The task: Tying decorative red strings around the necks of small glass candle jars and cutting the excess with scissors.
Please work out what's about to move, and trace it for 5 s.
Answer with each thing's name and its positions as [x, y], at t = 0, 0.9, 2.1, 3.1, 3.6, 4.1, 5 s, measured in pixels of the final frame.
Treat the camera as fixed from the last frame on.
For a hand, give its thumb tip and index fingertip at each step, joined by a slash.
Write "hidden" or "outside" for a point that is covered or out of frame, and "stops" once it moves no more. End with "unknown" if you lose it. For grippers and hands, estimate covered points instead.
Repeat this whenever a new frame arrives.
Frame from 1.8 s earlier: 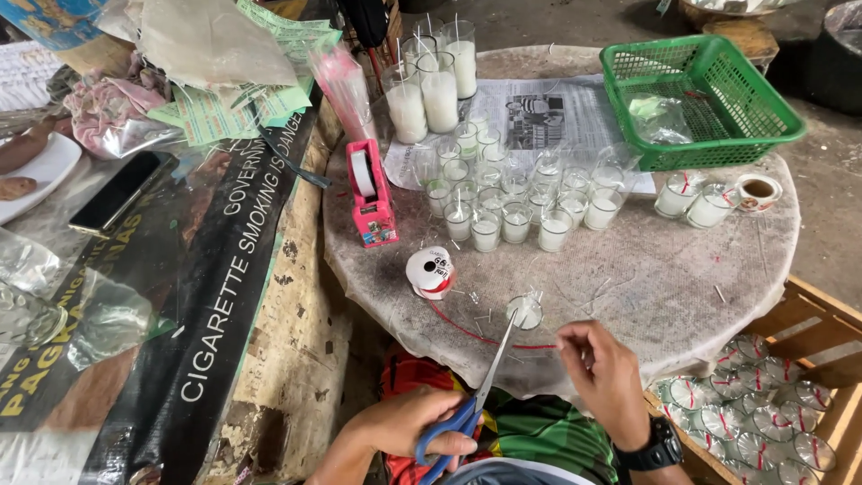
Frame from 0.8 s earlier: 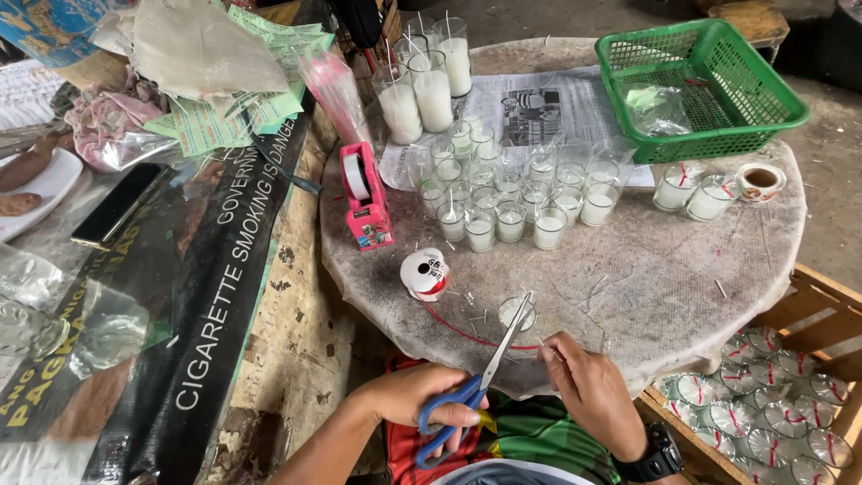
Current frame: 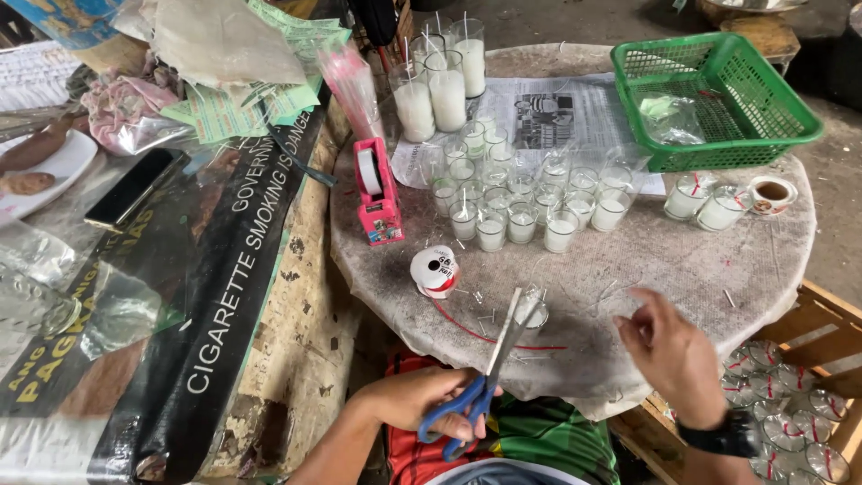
blue-handled scissors: [480, 387] [363, 269] stops
thin red ribbon: [482, 338] [488, 341] [520, 284] [515, 310] [518, 302] [515, 289] [520, 299]
left hand: [467, 434]/[499, 394] [439, 308]/[436, 307] [513, 291]/[515, 285] [520, 327]/[519, 326] [513, 300]/[513, 303] [517, 289]/[509, 281] [511, 295]/[514, 301]
right hand: [621, 321]/[631, 291] [552, 348]/[555, 351] [534, 289]/[531, 282] [534, 317]/[523, 263] [538, 302]/[526, 293] [529, 301]/[527, 302] [543, 292]/[527, 298]

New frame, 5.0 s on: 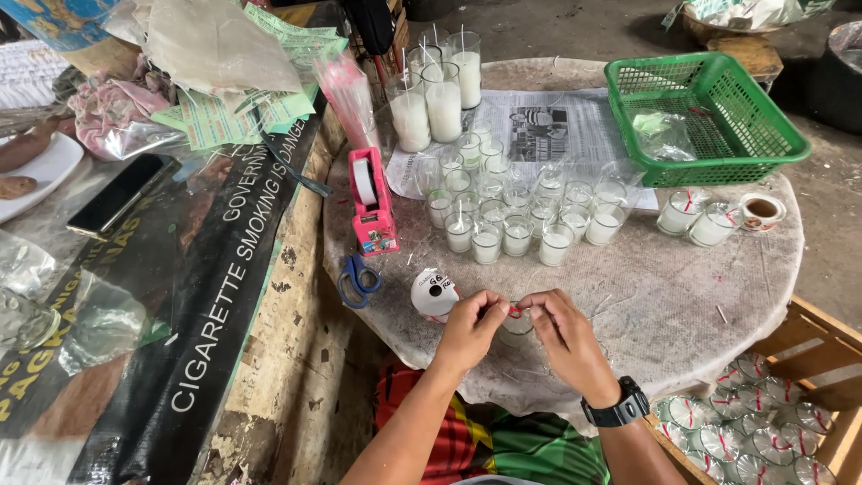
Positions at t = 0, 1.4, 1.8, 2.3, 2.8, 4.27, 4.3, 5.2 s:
blue-handled scissors: [357, 276] [357, 276] [357, 276] [357, 276] [357, 276] [439, 368] [453, 363] [498, 413]
thin red ribbon: [516, 311] [506, 329] [508, 329] [507, 328] [507, 329] [487, 344] stops
left hand: [506, 306]/[509, 312] [499, 354]/[496, 352] [505, 351]/[497, 356] [512, 354]/[482, 368] [517, 360]/[494, 371] [456, 404]/[467, 356] [462, 408]/[481, 367] [508, 458]/[505, 437]
right hand: [539, 304]/[523, 310] [526, 319]/[514, 309] [519, 312]/[518, 310] [514, 308]/[514, 308] [505, 302]/[511, 305] [521, 341]/[538, 309] [521, 340]/[536, 313] [547, 335]/[547, 336]

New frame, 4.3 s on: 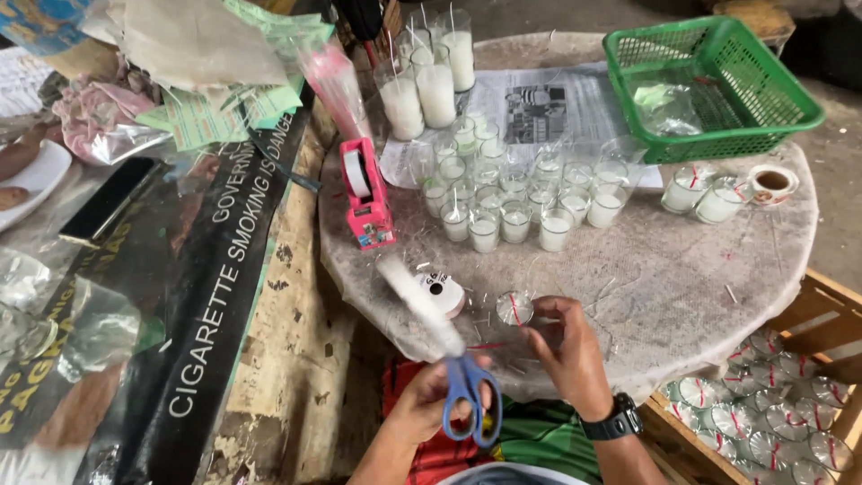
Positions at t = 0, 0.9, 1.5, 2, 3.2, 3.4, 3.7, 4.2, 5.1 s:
blue-handled scissors: [455, 361] [504, 410] [510, 374] [437, 332] [437, 328] [448, 325] [466, 320] [473, 318] [394, 314]
small glass candle jar: [515, 310] [521, 309] [518, 309] [517, 309] [521, 300] [519, 294] [523, 301] [530, 310] [663, 222]
left hand: [465, 407]/[485, 363] [515, 457]/[512, 434] [523, 411]/[519, 394] [449, 361]/[432, 316] [424, 367]/[411, 316] [419, 373]/[425, 309] [441, 360]/[438, 299] [440, 339]/[442, 312] [414, 348]/[389, 315]
right hand: [525, 333]/[541, 306] [552, 328]/[551, 329] [546, 329]/[548, 333] [505, 315]/[530, 286] [515, 313]/[515, 293] [526, 310]/[519, 290] [526, 304]/[509, 299] [527, 300]/[524, 318] [647, 228]/[664, 197]

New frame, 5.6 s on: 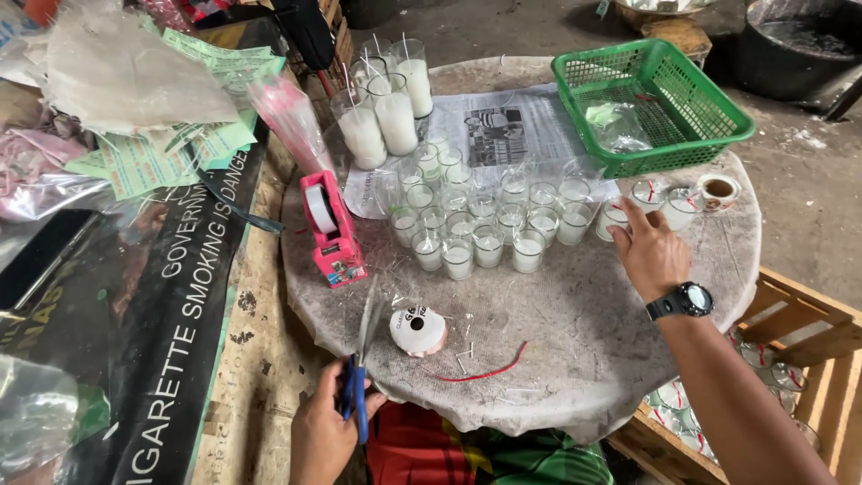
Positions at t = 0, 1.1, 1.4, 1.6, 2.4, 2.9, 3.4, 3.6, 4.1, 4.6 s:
blue-handled scissors: [360, 364] [307, 283] [309, 278] [317, 283] hidden hidden [301, 291] stops
small glass candle jar: [613, 221] [603, 204] stops
small glass candle jar: [574, 222] [575, 224] [573, 227] [591, 232] [487, 337] [488, 335] [488, 335] [488, 335] [488, 345] [491, 350]
left hand: [384, 399]/[352, 365] [316, 287]/[294, 281] [296, 280]/[299, 284] [310, 276]/[304, 280] [348, 275]/[346, 281] [340, 258]/[344, 260] [405, 360]/[402, 368] [408, 360]/[400, 361] [436, 358]/[452, 352] [452, 351]/[478, 350]
right hand: [614, 230]/[625, 198] [569, 236]/[593, 203] [565, 235]/[595, 211] [585, 245]/[612, 220] [480, 356]/[493, 307] [531, 329]/[534, 297] [487, 361]/[502, 295] [489, 358]/[497, 301] [496, 367]/[490, 317] [485, 371]/[494, 322]

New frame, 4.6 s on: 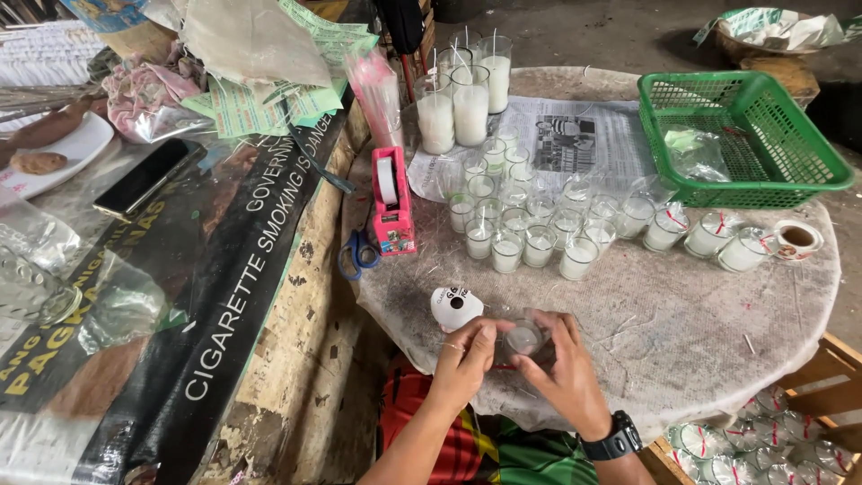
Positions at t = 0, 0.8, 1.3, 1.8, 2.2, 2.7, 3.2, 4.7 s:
left hand: [490, 328]/[514, 334] [509, 350]/[511, 314] [516, 350]/[513, 326] [521, 339]/[513, 341] [521, 338]/[509, 346] [523, 338]/[515, 341] [519, 334]/[515, 338] [514, 333]/[512, 333]
right hand: [515, 356]/[532, 315] [516, 363]/[521, 319] [526, 337]/[521, 326] [543, 341]/[527, 314] [542, 350]/[531, 315] [539, 342]/[529, 330] [532, 346]/[521, 320] [524, 343]/[521, 322]

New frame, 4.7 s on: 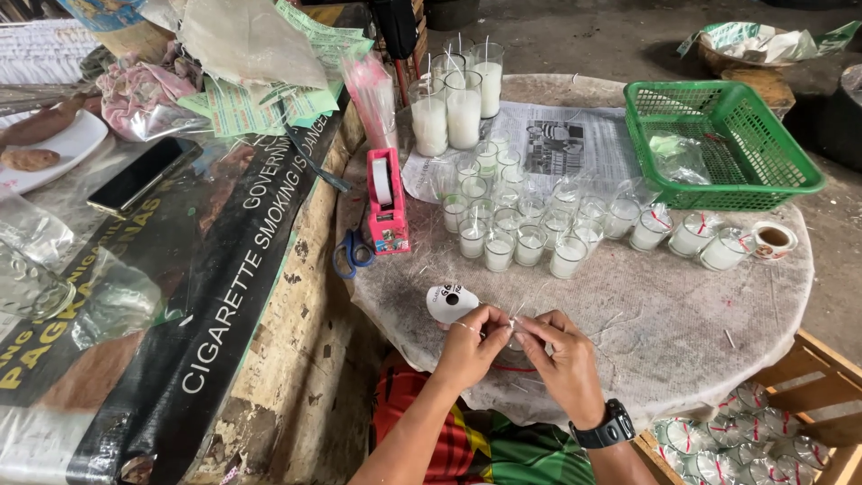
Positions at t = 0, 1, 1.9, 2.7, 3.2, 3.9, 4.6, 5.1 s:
small glass candle jar: [516, 337] [537, 367] [530, 390] [543, 358] [531, 385] [562, 327] [536, 348] [522, 346]
left hand: [509, 329]/[506, 329] [500, 356]/[503, 345] [508, 328]/[497, 332] [521, 356]/[517, 368] [521, 340]/[518, 350] [560, 379]/[563, 377] [506, 347]/[513, 369] [533, 392]/[529, 401]
right hand: [519, 338]/[516, 317] [550, 363]/[534, 360] [530, 380]/[522, 372] [568, 342]/[552, 341] [565, 372]/[553, 383] [609, 333]/[604, 335] [540, 337]/[540, 348] [539, 333]/[544, 337]

